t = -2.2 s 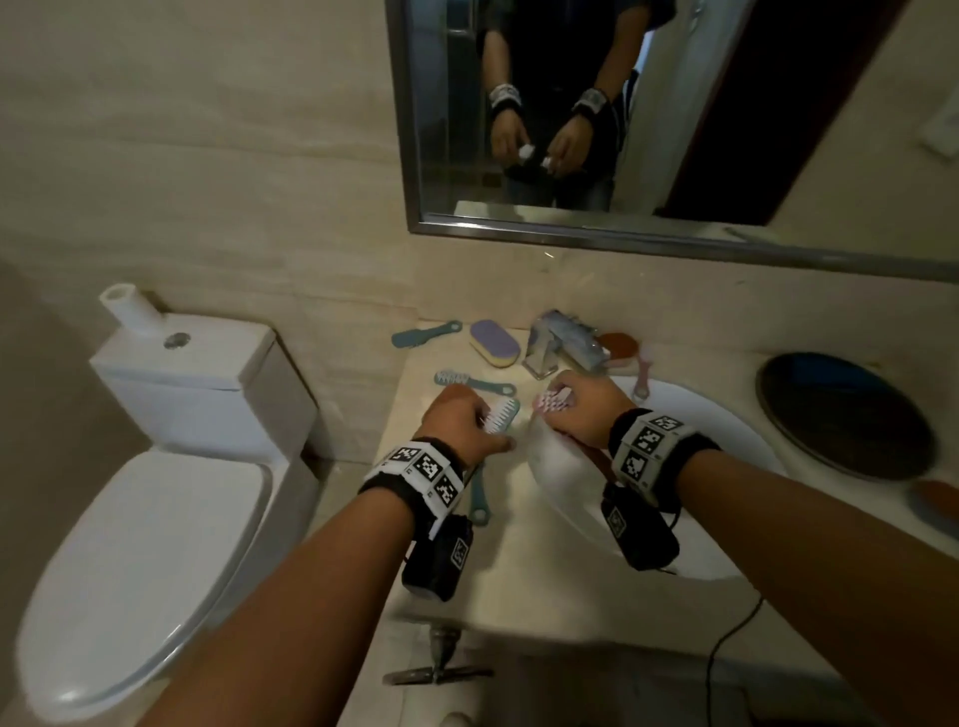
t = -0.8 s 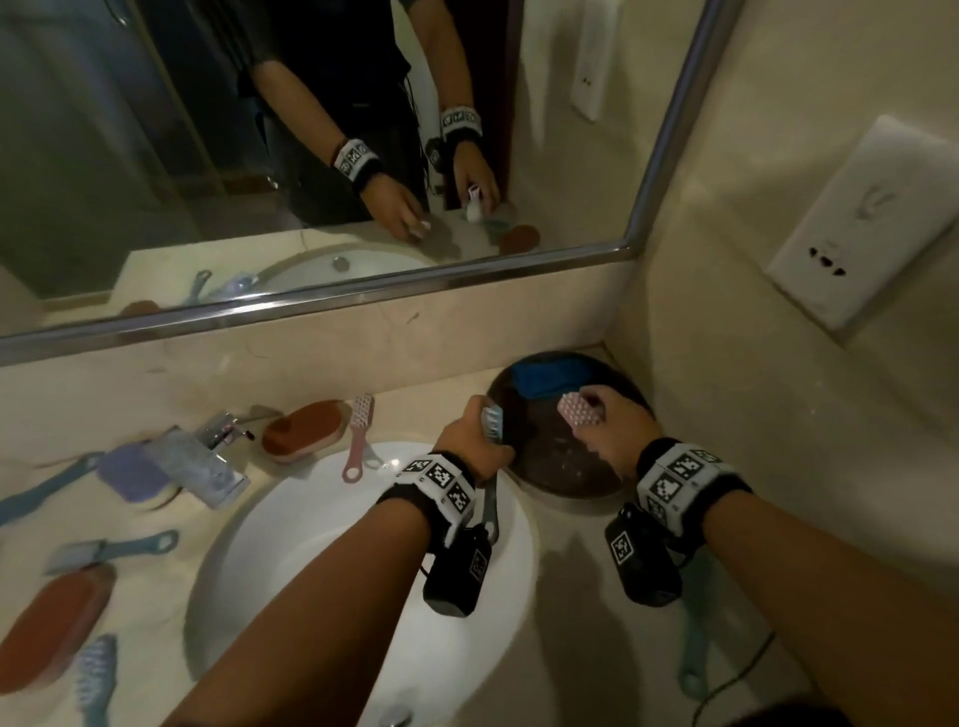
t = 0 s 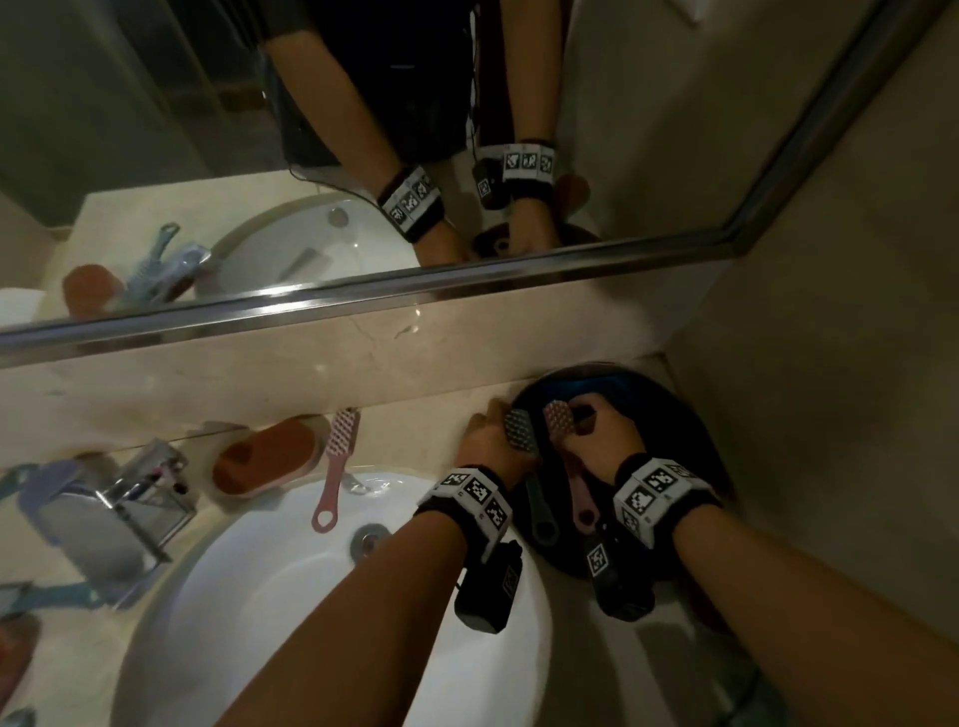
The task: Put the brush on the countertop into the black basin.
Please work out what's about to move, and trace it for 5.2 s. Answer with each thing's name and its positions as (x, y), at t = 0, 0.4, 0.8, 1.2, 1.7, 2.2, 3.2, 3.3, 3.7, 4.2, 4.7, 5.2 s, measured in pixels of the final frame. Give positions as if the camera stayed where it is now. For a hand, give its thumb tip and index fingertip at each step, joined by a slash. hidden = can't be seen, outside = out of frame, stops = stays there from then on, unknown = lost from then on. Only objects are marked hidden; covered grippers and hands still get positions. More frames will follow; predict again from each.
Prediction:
pink handled brush: (571, 465) (556, 460) (551, 463) (543, 466) stops
blue handled brush: (45, 597) (45, 597) (45, 597) (45, 597) (45, 597) (45, 597) (45, 597) (45, 597) (45, 597) (45, 597) (28, 591) (60, 572)
left hand: (539, 454)/(511, 409) (530, 438)/(510, 403) (532, 436)/(515, 412) (479, 467)/(469, 414) (395, 563)/(388, 495) outside outside outside outside/(6, 712) outside/(27, 713) outside outside
right hand: (555, 433)/(568, 408) (541, 432)/(554, 411) (543, 440)/(550, 418) (593, 448)/(592, 415) (539, 557)/(526, 487) outside outside outside (40, 703)/(58, 640) (59, 662)/(73, 608) (34, 623)/(25, 583) (66, 611)/(66, 578)

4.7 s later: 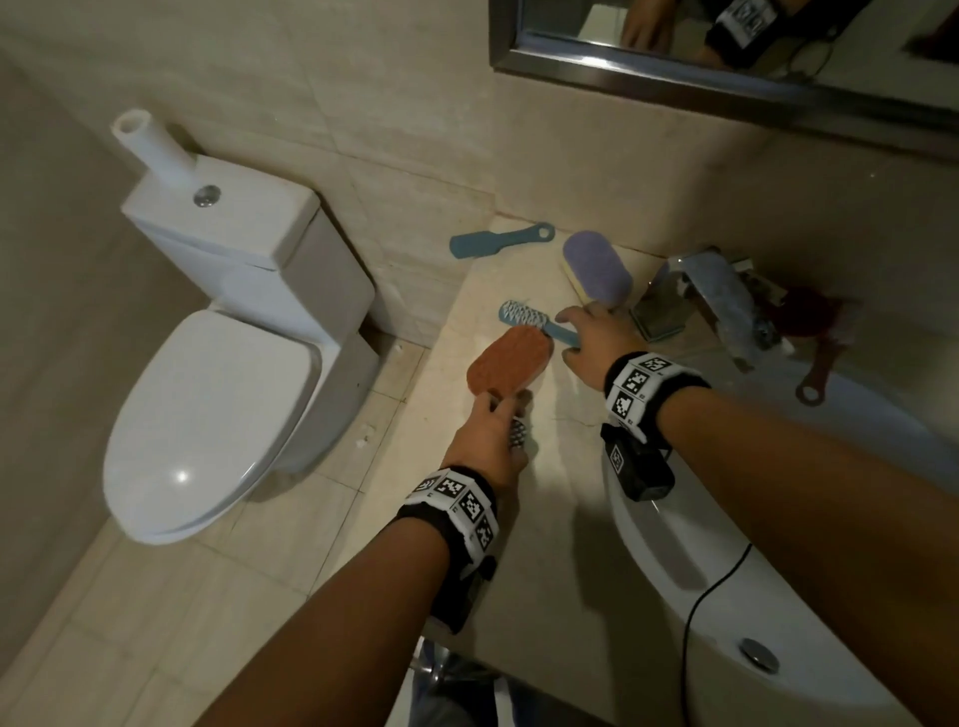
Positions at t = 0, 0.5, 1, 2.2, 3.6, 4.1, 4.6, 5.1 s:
blue handled brush: (517, 435) (482, 420) (487, 401) outside outside outside outside outside
blue handled brush: (544, 324) (552, 323) (574, 327) outside outside outside outside outside
left hand: (526, 447)/(525, 404) (492, 436)/(488, 399) (501, 422)/(488, 378) outside outside outside outside outside
right hand: (570, 350)/(561, 317) (570, 353)/(569, 329) (596, 363)/(594, 352) outside outside outside outside outside

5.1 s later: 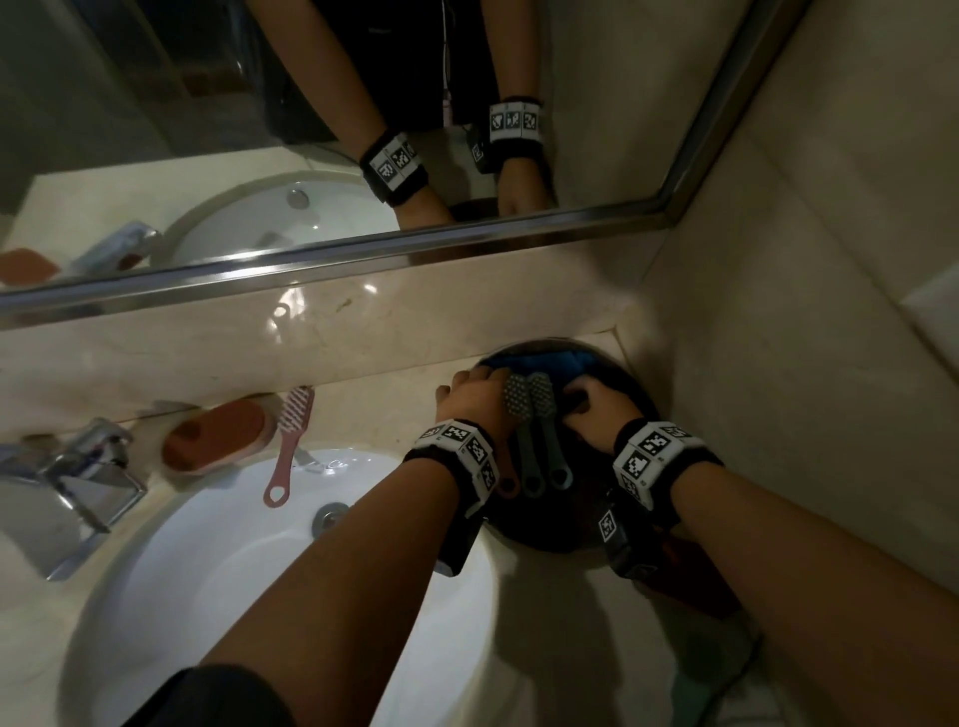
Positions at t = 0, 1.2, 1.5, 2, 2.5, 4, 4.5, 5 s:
left hand: (519, 412)/(509, 373) outside/(29, 667) outside outside outside outside outside outside
right hand: (566, 416)/(565, 392) (357, 720)/(349, 563) outside outside outside outside outside outside

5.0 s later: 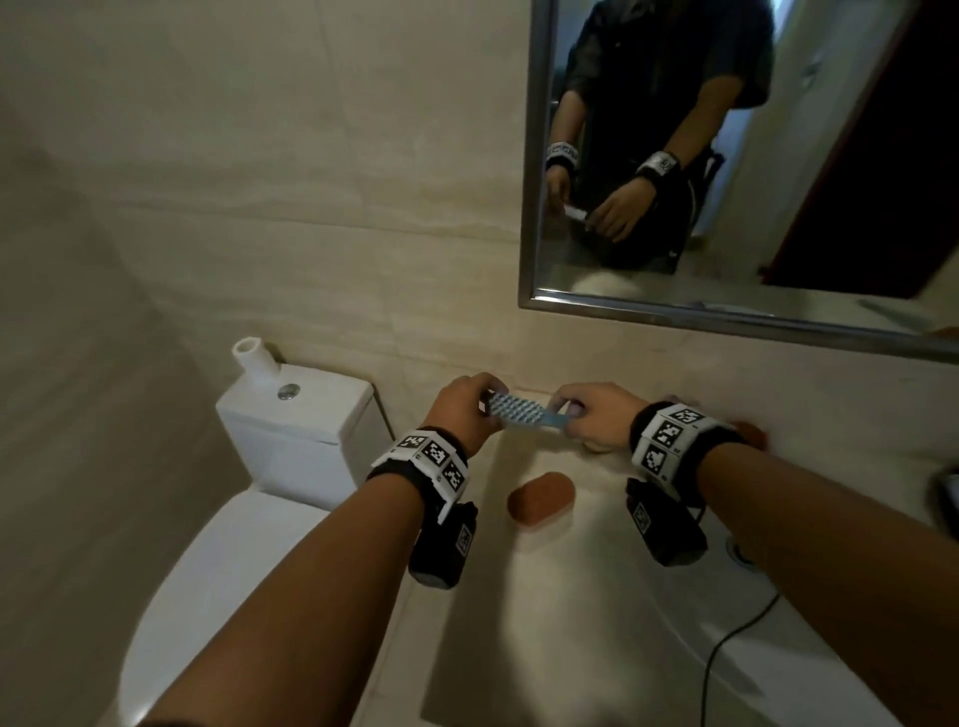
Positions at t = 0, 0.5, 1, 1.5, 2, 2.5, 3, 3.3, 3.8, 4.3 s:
blue handled brush: (532, 412) (730, 545) outside outside outside outside outside outside stops
left hand: (503, 420)/(503, 394) (685, 535)/(677, 492) outside outside outside outside outside outside outside (812, 491)/(780, 461)
right hand: (565, 423)/(550, 414) (765, 565)/(743, 532) outside outside outside outside outside outside outside (883, 460)/(854, 430)

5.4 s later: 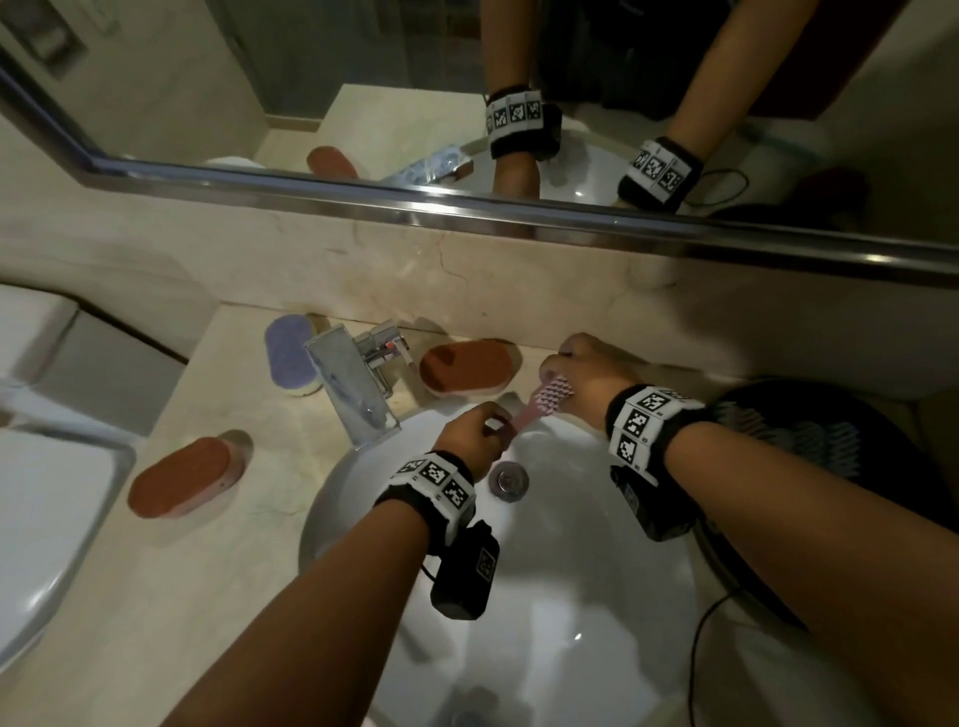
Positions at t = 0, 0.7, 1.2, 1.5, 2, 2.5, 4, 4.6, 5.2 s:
pink handled brush: (536, 406) (800, 464) (935, 502) (933, 499) (870, 492) (873, 500) (876, 511) stops
left hand: (514, 427)/(512, 425) (734, 493)/(736, 494) (876, 546)/(886, 551) (848, 513)/(861, 479) (780, 492)/(820, 444) (793, 494)/(823, 448) outside outside outside
right hand: (556, 398)/(545, 375) (833, 476)/(833, 426) (939, 499)/(921, 468) (925, 480)/(916, 456) (870, 477)/(873, 447) (875, 487)/(865, 465) outside outside outside

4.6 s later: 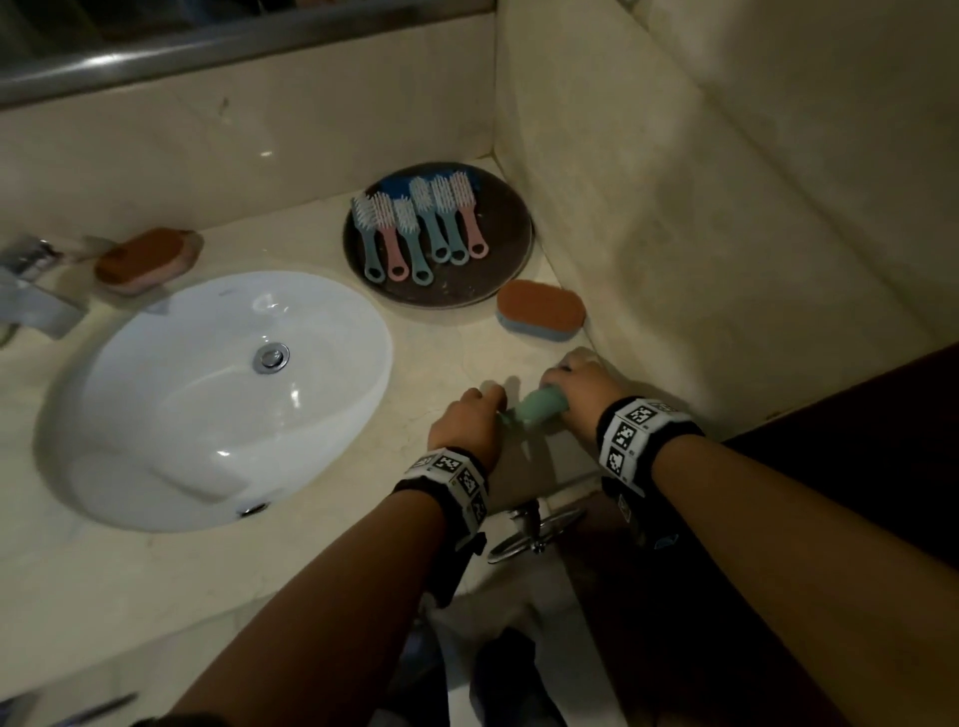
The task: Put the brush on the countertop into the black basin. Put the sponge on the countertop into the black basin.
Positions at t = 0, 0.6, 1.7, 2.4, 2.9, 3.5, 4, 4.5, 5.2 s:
green handled brush: (532, 409) (507, 351) (442, 197) (499, 206) (495, 219) (494, 222) (461, 185) hidden hidden
left hand: (498, 415)/(500, 402) (453, 370)/(461, 364) (424, 223)/(425, 216) (414, 224)/(424, 193) (411, 225)/(416, 174) (408, 241)/(422, 182) (365, 194)/(353, 147) (224, 253)/(207, 192) outside
right hand: (559, 407)/(542, 388) (538, 345)/(526, 326) (416, 176)/(423, 154) (493, 180)/(499, 177) (486, 203)/(496, 191) (486, 197)/(496, 195) (438, 157)/(447, 128) (342, 216)/(335, 163) (31, 314)/outside

